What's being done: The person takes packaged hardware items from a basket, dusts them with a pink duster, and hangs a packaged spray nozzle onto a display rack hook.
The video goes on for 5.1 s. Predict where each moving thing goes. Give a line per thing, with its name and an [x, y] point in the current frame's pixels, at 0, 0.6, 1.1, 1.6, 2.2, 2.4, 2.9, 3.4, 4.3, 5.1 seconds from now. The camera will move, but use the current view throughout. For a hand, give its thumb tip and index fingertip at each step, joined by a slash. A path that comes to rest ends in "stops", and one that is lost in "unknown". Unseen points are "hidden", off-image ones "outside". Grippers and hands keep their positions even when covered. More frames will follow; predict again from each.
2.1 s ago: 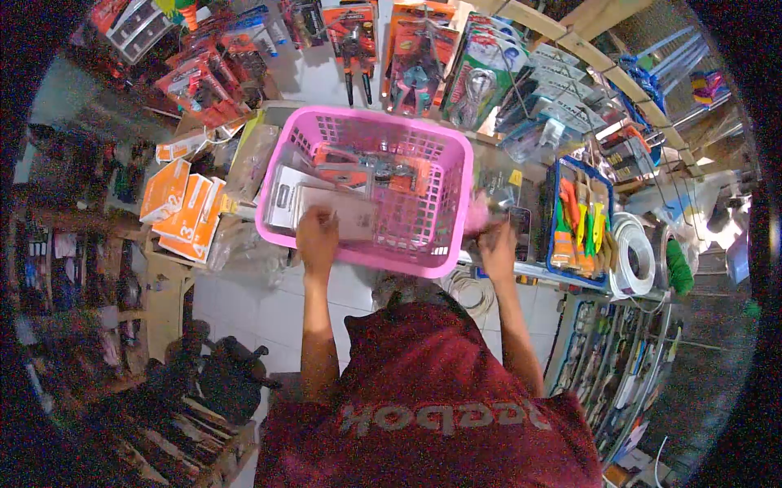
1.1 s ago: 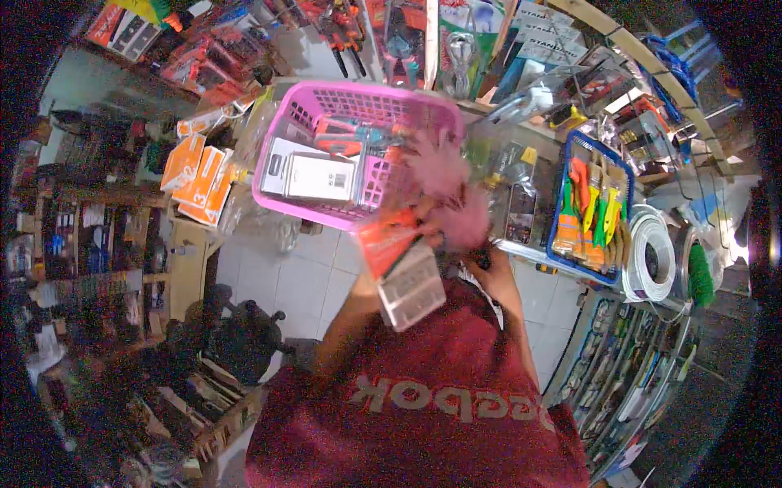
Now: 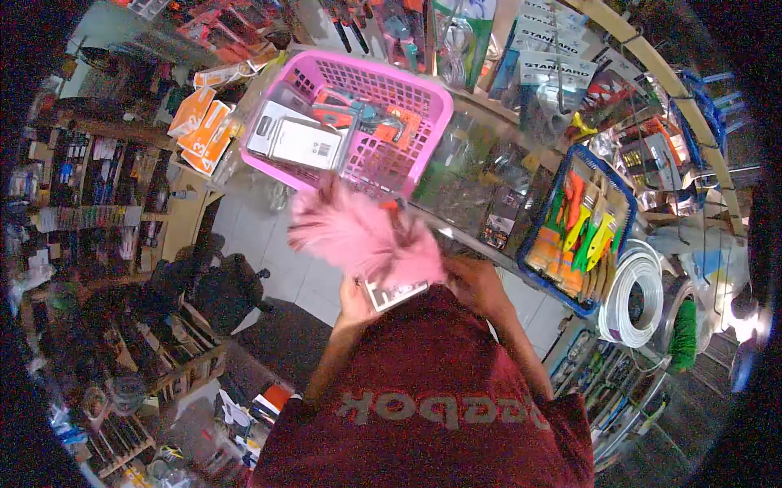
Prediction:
pink feather duster: [373, 238] [402, 167] [325, 167] [356, 128] [425, 159] [400, 180] [404, 204] [459, 192] [402, 214] [357, 158]
orange Makita blade package: [393, 278] [310, 209] [269, 179] [223, 156] [301, 179] [332, 196] [344, 209] [368, 225] hidden [296, 224]
left hand: [345, 255]/[391, 245] [272, 220]/[318, 192] [247, 194]/[283, 168] [197, 168]/[231, 137] [266, 197]/[306, 182] [322, 230]/[332, 196] [350, 236]/[364, 216] [351, 246]/[365, 213] [351, 247]/[356, 219] [296, 239]/[291, 216]
right hand: [452, 271]/[448, 259] [424, 239]/[425, 225] [362, 218]/[373, 222] [342, 216]/[352, 206] [383, 242]/[392, 248] [395, 247]/[392, 265] [428, 278]/[432, 273] [447, 259]/[451, 255] [441, 258]/[445, 255] [383, 239]/[399, 226]

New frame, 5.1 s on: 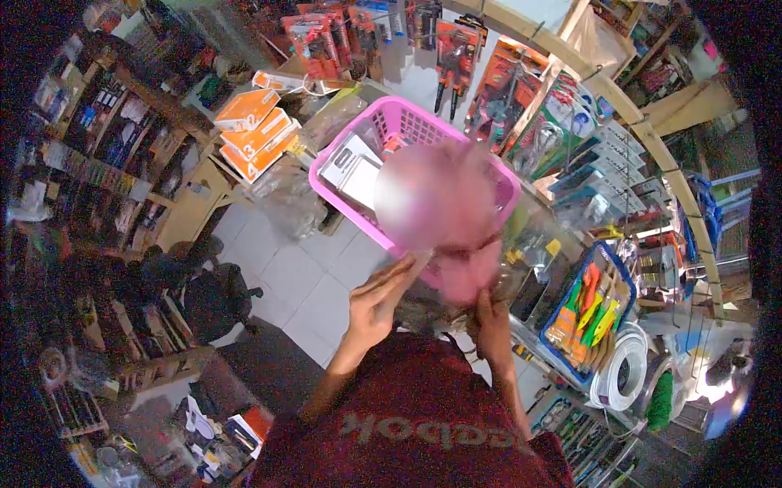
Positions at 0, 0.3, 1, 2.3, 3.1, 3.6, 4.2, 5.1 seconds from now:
pink feather duster: [450, 226] [424, 237] [434, 228] [384, 279] [416, 238] [441, 216] [437, 231] [417, 247]
orange Makita blade package: [406, 278] [367, 270] [335, 255] [322, 248] [337, 233] [355, 241] [355, 246] [353, 279]
left hand: [399, 292]/[405, 270] [376, 284]/[370, 261] [311, 264]/[333, 244] [315, 268]/[329, 237] [315, 250]/[336, 222] [304, 247]/[352, 216] [312, 248]/[366, 222] [341, 262]/[364, 273]
right hand: [463, 304]/[470, 293] [465, 300]/[465, 307] [454, 302]/[452, 290] [450, 308]/[451, 305] [446, 294]/[450, 295] [455, 281]/[456, 273] [452, 294]/[452, 287] [463, 305]/[464, 300]

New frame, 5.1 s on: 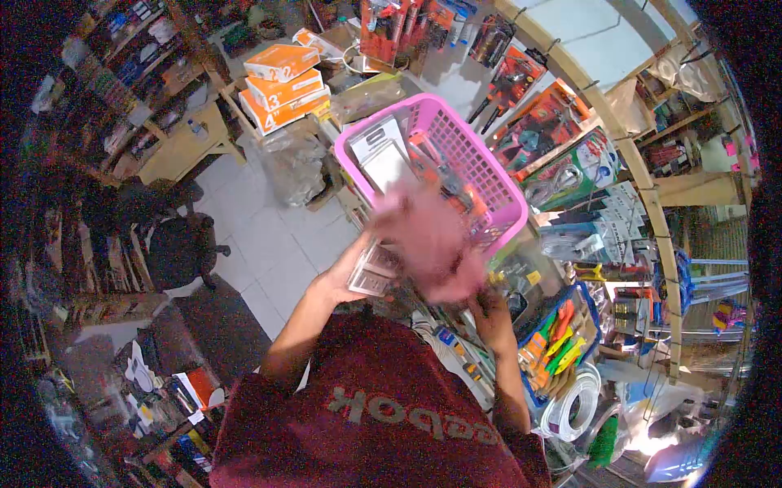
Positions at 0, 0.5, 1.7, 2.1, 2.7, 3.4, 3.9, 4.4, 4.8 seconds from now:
pink feather duster: [431, 242] [439, 231] [404, 247] [415, 240] [405, 246] [393, 262] [403, 268] [445, 266] [438, 290]
orange Makita blade package: [382, 254] [386, 254] hidden [389, 228] [389, 216] [390, 199] [386, 194] [397, 197] [451, 222]
left hand: [373, 234]/[397, 250] [379, 229]/[405, 252] [366, 235]/[411, 224] [378, 239]/[413, 226] [372, 232]/[411, 214] [342, 218]/[393, 187] [332, 206]/[400, 173] [334, 193]/[383, 173] [450, 192]/[452, 181]
right hand: [463, 306]/[463, 302] [479, 288]/[480, 281] [437, 305]/[441, 296] [439, 302]/[437, 303] [445, 297]/[442, 297] [440, 310]/[435, 308] [442, 315]/[442, 317] [444, 321]/[451, 310] [436, 333]/[436, 332]

